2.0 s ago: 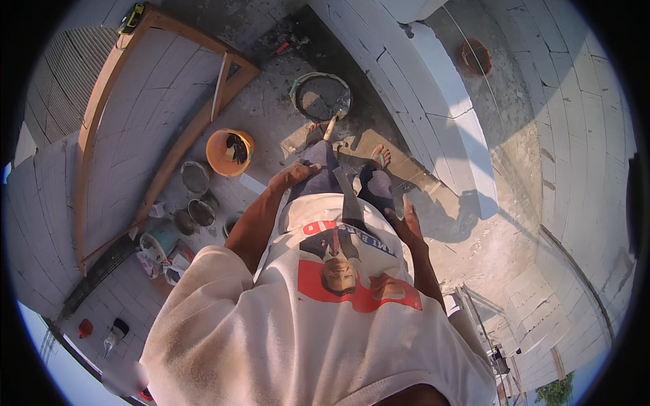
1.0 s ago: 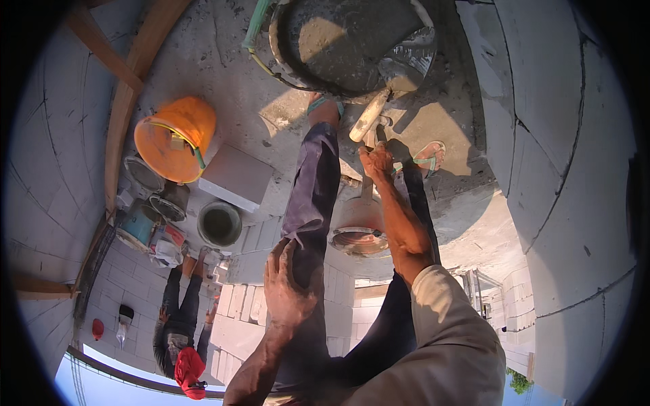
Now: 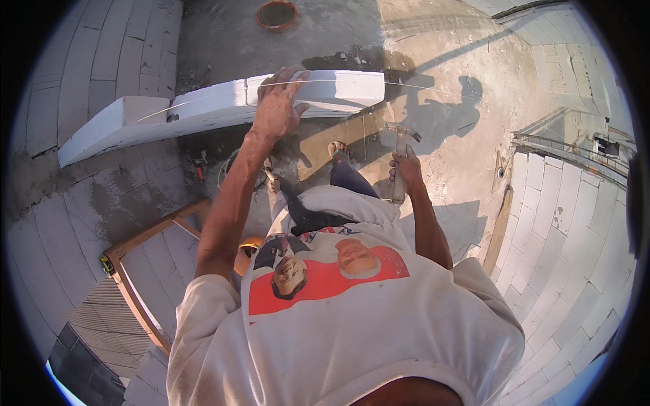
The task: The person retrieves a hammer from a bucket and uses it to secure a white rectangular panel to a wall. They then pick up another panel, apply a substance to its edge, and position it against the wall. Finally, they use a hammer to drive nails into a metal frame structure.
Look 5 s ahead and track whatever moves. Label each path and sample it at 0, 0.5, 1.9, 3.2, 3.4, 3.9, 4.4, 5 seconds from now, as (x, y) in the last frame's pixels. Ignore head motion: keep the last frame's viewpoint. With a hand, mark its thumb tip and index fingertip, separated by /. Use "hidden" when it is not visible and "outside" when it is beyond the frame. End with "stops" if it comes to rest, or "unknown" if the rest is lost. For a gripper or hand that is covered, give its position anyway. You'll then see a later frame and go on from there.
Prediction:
claw hammer with wooden handle: (400, 162) (392, 131) (405, 124) (398, 126) (399, 124) (397, 122) (418, 113) (337, 149)
left hand: (305, 105)/(307, 75) (310, 102)/(322, 72) (310, 102)/(323, 73) (312, 107)/(324, 76) (312, 106)/(324, 76) (317, 107)/(325, 76) (320, 104)/(327, 75) (276, 183)/(247, 168)
right hand: (395, 154)/(398, 147) (391, 121)/(397, 109) (397, 115)/(397, 112) (393, 121)/(394, 112) (394, 120)/(395, 112) (395, 120)/(395, 113) (407, 125)/(412, 107) (346, 170)/(338, 146)

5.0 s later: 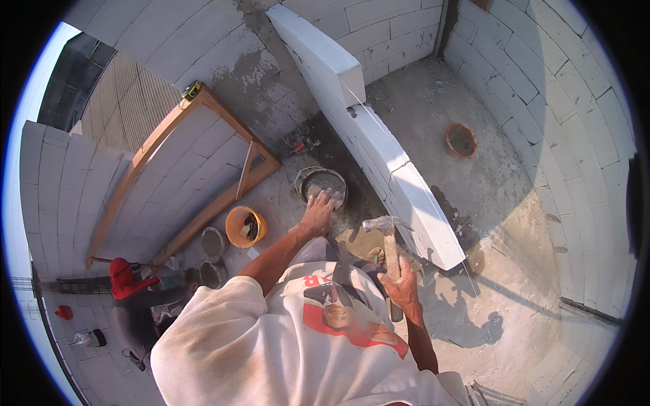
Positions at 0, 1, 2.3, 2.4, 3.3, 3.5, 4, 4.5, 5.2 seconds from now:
claw hammer with wooden handle: (391, 259) (324, 38) hidden hidden (333, 49) stops
masonry trowel with wooden handle: (330, 211) (330, 211) (336, 201) (338, 203) (370, 136) (373, 135) (455, 250) (376, 202) (335, 210)
left hand: (335, 224)/(336, 193) (266, 242)/(267, 243) (288, 259)/(280, 254) (288, 258)/(280, 253) (261, 209)/(262, 210) (262, 207)/(264, 204) (261, 205)/(265, 203) (245, 194)/(245, 194) (277, 274)/(261, 254)
right hand: (381, 275)/(394, 259) (338, 50)/(339, 38) (334, 212)/(342, 211) (334, 214)/(343, 213) (361, 170)/(371, 169) (369, 171)/(375, 165) (442, 267)/(444, 267) (359, 217)/(376, 216) (337, 217)/(342, 217)

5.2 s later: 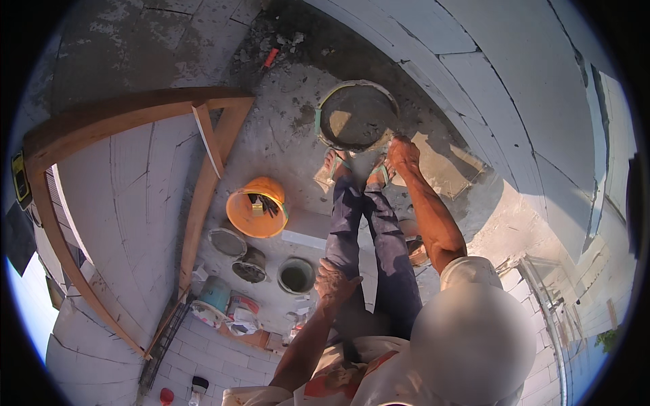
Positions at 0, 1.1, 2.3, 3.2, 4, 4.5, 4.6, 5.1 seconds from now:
masonry trowel with wooden handle: (386, 142) (598, 239) (577, 272) (599, 284) (568, 282) (392, 170) (384, 142) (364, 145)
left hand: (360, 281)/(320, 261) (343, 249)/(320, 220) (292, 229)/(284, 218) (323, 229)/(313, 210) (338, 245)/(322, 217) (326, 254)/(292, 236) (323, 251)/(294, 239) (313, 245)/(291, 237)
right hand: (389, 148)/(394, 145) (529, 207)/(544, 205) (537, 240)/(541, 245) (577, 276)/(569, 275) (554, 269)/(547, 274) (385, 185)/(390, 186) (379, 158)/(385, 156) (364, 165)/(375, 158)

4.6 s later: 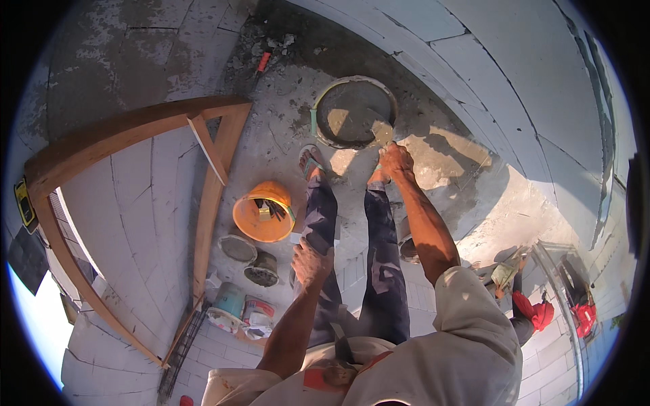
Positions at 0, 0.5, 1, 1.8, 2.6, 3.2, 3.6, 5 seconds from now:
masonry trowel with wooden handle: (384, 137) (364, 142) (532, 128) hidden (390, 135) (382, 142) stops
left hand: (331, 251)/(301, 241) (321, 246)/(299, 240) (297, 247)/(293, 238) (284, 259)/(282, 254) (317, 268)/(299, 252) (327, 270)/(304, 254) (309, 229)/(308, 216) (363, 200)/(360, 193)
right hand: (381, 154)/(388, 151) (366, 162)/(377, 154) (444, 172)/(445, 148) (537, 14)/(558, 35) (375, 152)/(388, 147) (375, 159)/(385, 148) (394, 254)/(397, 250) (393, 387)/(384, 399)

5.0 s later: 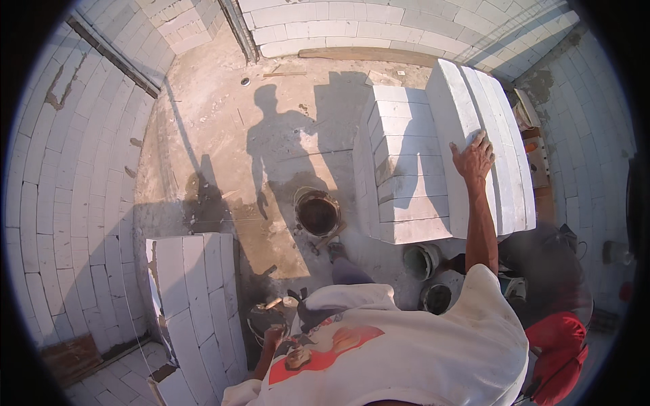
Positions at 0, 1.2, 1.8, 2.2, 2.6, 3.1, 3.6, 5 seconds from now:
white rectangular concrete block: (459, 142) (168, 190) (103, 263) (139, 295) (150, 301) (151, 302) (154, 306) (157, 311)
left hand: (281, 327)/(282, 327) (302, 318)/(305, 318) (298, 308)/(303, 307) (308, 267)/(313, 262) (306, 264)/(308, 256) (307, 276)/(310, 270) (164, 375)/(163, 384) (159, 375)/(156, 381)
right hand: (454, 145)/(485, 132) (170, 210)/(148, 177) (94, 264)/(80, 264) (124, 295)/(114, 298) (137, 302)/(126, 308) (140, 306)/(129, 308) (140, 304)/(130, 308) (142, 310)/(133, 314)

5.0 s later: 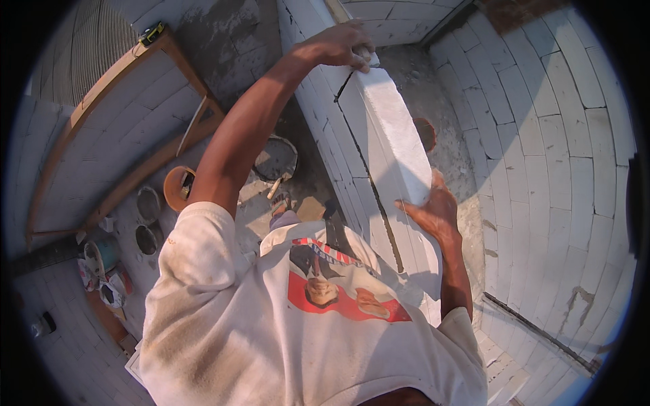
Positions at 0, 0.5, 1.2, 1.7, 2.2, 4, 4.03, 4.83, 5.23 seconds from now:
claw hammer with wooden handle: (340, 14) (340, 14) outside (322, 158) (341, 71) (423, 233) (430, 245) (437, 155) (433, 168)
white rectangular concrete block: (394, 167) (395, 179) (395, 179) (395, 179) (384, 187) (413, 189) (413, 189) (389, 168) (388, 160)
left hand: (364, 69)/(370, 48) (351, 40)/(353, 24) (263, 110)/(268, 101) (315, 83)/(318, 100) (351, 77)/(362, 60) (392, 197)/(425, 155) (389, 172)/(421, 130) (345, 89)/(392, 81) (342, 92)/(392, 82)
right hand: (403, 205)/(425, 175) (381, 60)/(400, 50) (312, 37)/(331, 48) (359, 243)/(372, 243) (406, 271)/(424, 268) (368, 245)/(388, 235) (378, 250)/(396, 241) (434, 161)/(444, 148) (416, 147)/(418, 132)

